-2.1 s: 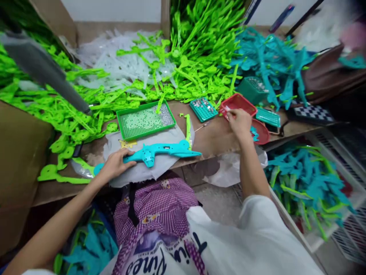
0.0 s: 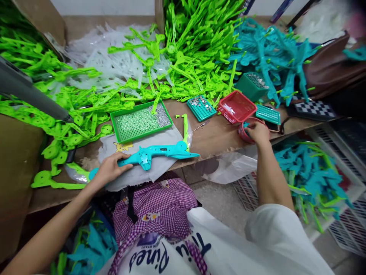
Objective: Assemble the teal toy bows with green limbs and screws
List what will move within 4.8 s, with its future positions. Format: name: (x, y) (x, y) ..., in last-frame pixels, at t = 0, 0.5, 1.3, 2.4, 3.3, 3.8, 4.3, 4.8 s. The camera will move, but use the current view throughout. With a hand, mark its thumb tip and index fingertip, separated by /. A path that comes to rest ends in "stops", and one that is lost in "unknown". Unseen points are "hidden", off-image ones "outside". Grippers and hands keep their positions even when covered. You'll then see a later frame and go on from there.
gray electric screwdriver: (26, 92) (26, 92) (26, 92) (26, 92) (26, 92) (26, 92) (26, 92) (125, 76)
round red basket of small teal parts: (250, 130) (253, 131) (178, 108) (166, 107) stops
right hand: (245, 129)/(246, 130) (241, 137)/(243, 136) (180, 118)/(179, 119) (165, 103)/(164, 105) (160, 149)/(161, 152) (162, 150)/(164, 156) (164, 151)/(162, 148) (108, 104)/(112, 92)

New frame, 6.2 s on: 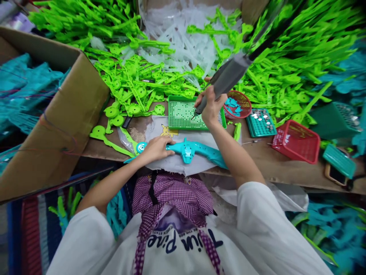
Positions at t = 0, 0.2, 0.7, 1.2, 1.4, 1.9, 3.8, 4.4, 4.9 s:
gray electric screwdriver: (223, 82) (239, 94) (206, 117) (231, 98) (215, 87) (215, 87) hidden (218, 87) (218, 86)
right hand: (211, 86)/(198, 83) (215, 105)/(201, 105) (190, 130)/(185, 127) (205, 105)/(194, 105) (204, 87)/(194, 92) (202, 92)/(193, 96) unknown

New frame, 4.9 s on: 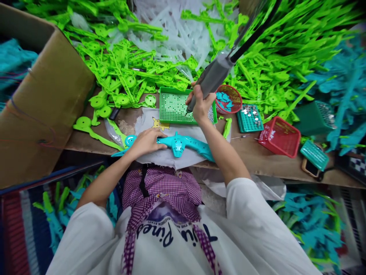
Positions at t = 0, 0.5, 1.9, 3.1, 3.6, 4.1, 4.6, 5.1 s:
gray electric screwdriver: (210, 79) (252, 119) (220, 81) (231, 120) (242, 111) (223, 78) stops
right hand: (198, 85)/(188, 86) (227, 129)/(213, 120) (205, 87)/(196, 91) (211, 128)/(205, 128) (224, 118)/(211, 114) (208, 83)/(200, 88) (210, 85)/(201, 89) (209, 85)/(198, 88)

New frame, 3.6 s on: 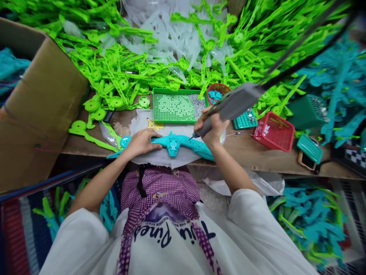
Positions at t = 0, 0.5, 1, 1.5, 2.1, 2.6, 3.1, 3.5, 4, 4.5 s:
teal toy bow with green limbs: (173, 143) (172, 141) (172, 142) (172, 141) (172, 142) (174, 142) (174, 141) (173, 141) (178, 141) (162, 137)
gray electric screwdriver: (230, 107) (212, 76) (213, 77) (213, 76) (229, 71) (248, 118) (237, 119) (234, 131) (241, 90) (187, 105)
left hand: (160, 145)/(162, 136) (161, 145)/(162, 136) (161, 145)/(162, 136) (161, 145)/(162, 137) (161, 145)/(161, 136) (160, 145)/(162, 136) (160, 145)/(161, 136) (161, 146)/(162, 137) (166, 146)/(168, 137) (115, 145)/(107, 137)
right hand: (213, 114)/(202, 111) (198, 81)/(191, 86) (200, 82)/(192, 88) (198, 82)/(190, 86) (214, 77)/(205, 75) (224, 127)/(212, 122) (216, 130)/(209, 124) (213, 138)/(207, 134) (211, 101)/(203, 98) (168, 110)/(169, 101)

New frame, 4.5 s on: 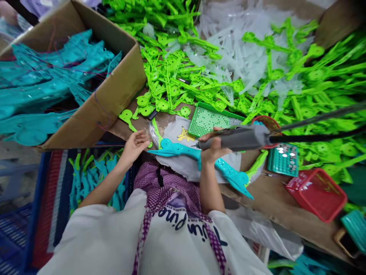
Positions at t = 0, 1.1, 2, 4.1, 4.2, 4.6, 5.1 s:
teal toy bow with green limbs: (198, 157) (204, 153) (204, 153) (199, 154) (201, 154) (202, 156) (207, 155)
gray electric screwdriver: (236, 139) (242, 101) (236, 100) hidden (197, 125) (242, 122) (236, 97)
left hand: (152, 142)/(146, 132) (172, 139)/(166, 129) (171, 138)/(162, 132) (172, 138)/(162, 132) (172, 138)/(163, 132) (166, 139)/(165, 135) (161, 148)/(159, 147)
right hand: (216, 137)/(215, 126) (226, 107)/(218, 104) (218, 101)/(213, 99) unknown

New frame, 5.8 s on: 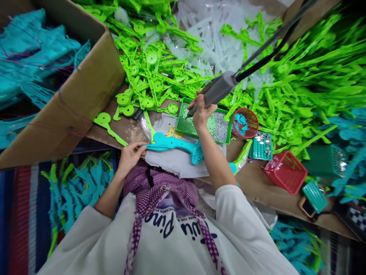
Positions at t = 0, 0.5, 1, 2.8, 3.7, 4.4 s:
gray electric screwdriver: (214, 92) (226, 104) (210, 88) (183, 135) (220, 91) (247, 114)
left hand: (148, 146)/(147, 145) (147, 146)/(147, 144) (147, 147)/(147, 145) (148, 147)/(147, 144) (145, 144)/(142, 139) (172, 151)/(174, 133)
right hand: (198, 95)/(191, 88) (203, 108)/(197, 99) (203, 95)/(190, 96) (161, 147)/(148, 126) (209, 96)/(197, 92) (233, 123)/(209, 108)

